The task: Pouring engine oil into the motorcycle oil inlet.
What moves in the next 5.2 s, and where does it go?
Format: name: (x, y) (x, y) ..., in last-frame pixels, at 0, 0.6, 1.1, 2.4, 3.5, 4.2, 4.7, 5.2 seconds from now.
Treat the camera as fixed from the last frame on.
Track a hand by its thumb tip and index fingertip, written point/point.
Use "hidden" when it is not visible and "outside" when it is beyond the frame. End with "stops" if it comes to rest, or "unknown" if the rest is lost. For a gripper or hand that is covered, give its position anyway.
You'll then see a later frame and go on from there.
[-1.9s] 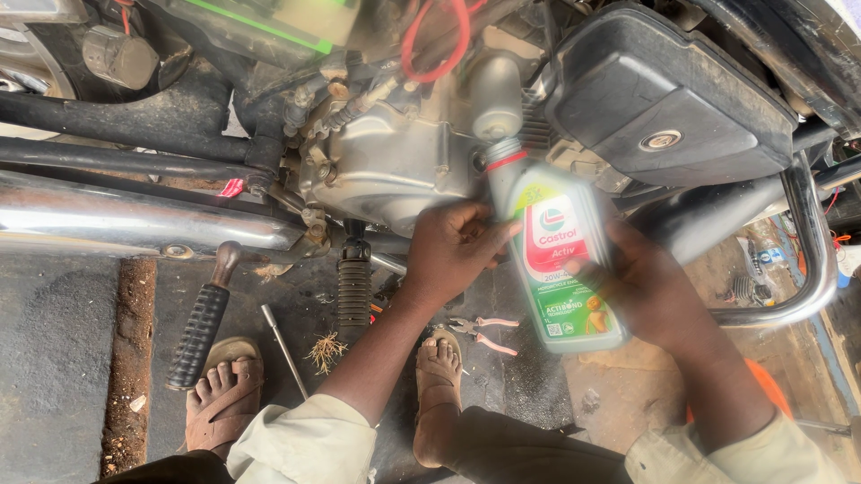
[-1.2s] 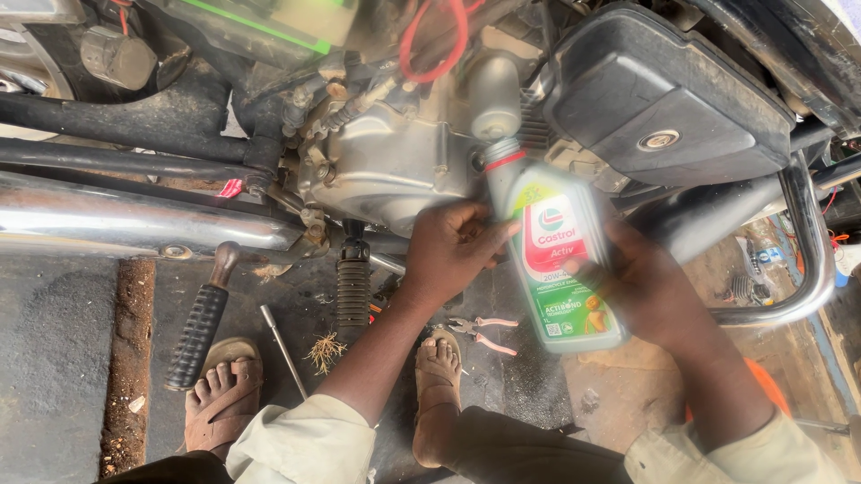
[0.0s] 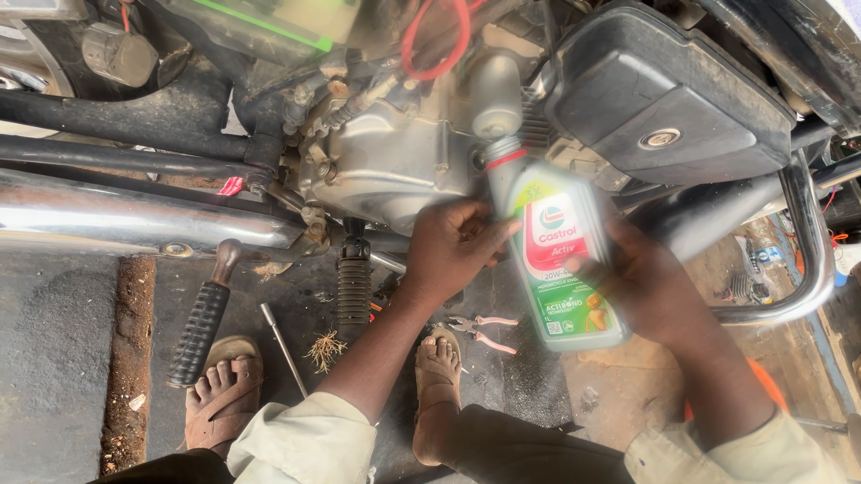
grey Castrol oil bottle: (558, 250) (559, 252) (559, 250) (559, 250) (561, 247) (569, 245) (564, 241) (540, 235)
left hand: (515, 224)/(507, 223) (516, 224)/(507, 225) (516, 224)/(508, 225) (514, 223)/(504, 226) (512, 226)/(504, 222) (483, 228)/(495, 209) (486, 222)/(494, 205) (497, 220)/(503, 200)
right hand: (573, 268)/(577, 209) (574, 267)/(577, 205) (575, 266)/(582, 203) (576, 264)/(586, 197) (579, 265)/(585, 192) (585, 261)/(590, 190) (579, 260)/(579, 203) (554, 259)/(568, 202)

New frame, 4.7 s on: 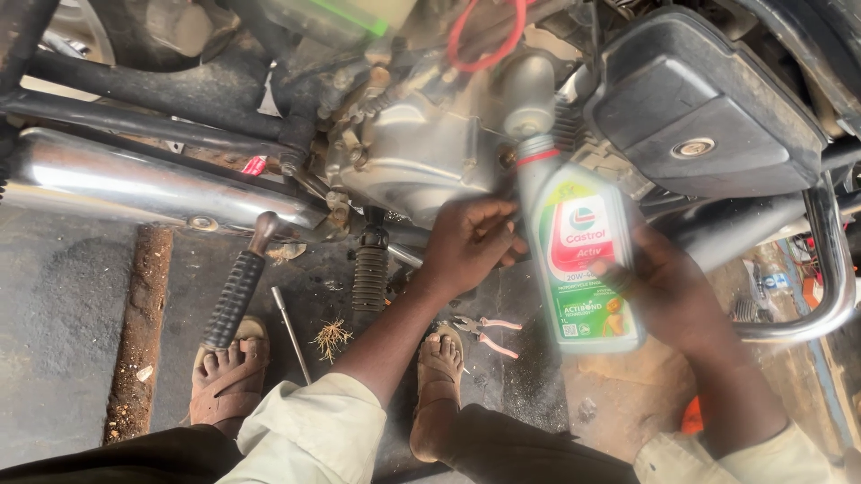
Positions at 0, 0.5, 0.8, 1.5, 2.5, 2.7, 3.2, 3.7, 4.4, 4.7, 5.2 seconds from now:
grey Castrol oil bottle: (584, 250) (559, 242) (585, 254) (610, 357) (446, 283) (444, 286) (445, 343) (452, 340) (515, 363) (504, 324) (412, 292)
small whitish rag: hidden hidden hidden outside (353, 461) (417, 443) (470, 321) (547, 144) (595, 201) (568, 202) (617, 163)
left hand: (507, 225)/(516, 209) (519, 223)/(525, 204) (558, 258)/(554, 212) (631, 465)/(629, 334) (448, 360)/(436, 266) (439, 364)/(430, 263) (439, 402)/(423, 305) (440, 411)/(437, 309) (504, 436)/(511, 315) (495, 391)/(499, 289) (409, 345)/(412, 268)
right hand: (598, 269)/(601, 214) (571, 267)/(589, 213) (579, 296)/(597, 229) (579, 425)/(586, 303) (357, 464)/(349, 455) (443, 449)/(415, 436) (530, 185)/(525, 154) (537, 213)/(519, 166) (568, 194)/(570, 186) (538, 195)/(528, 207) (563, 155)/(572, 141)

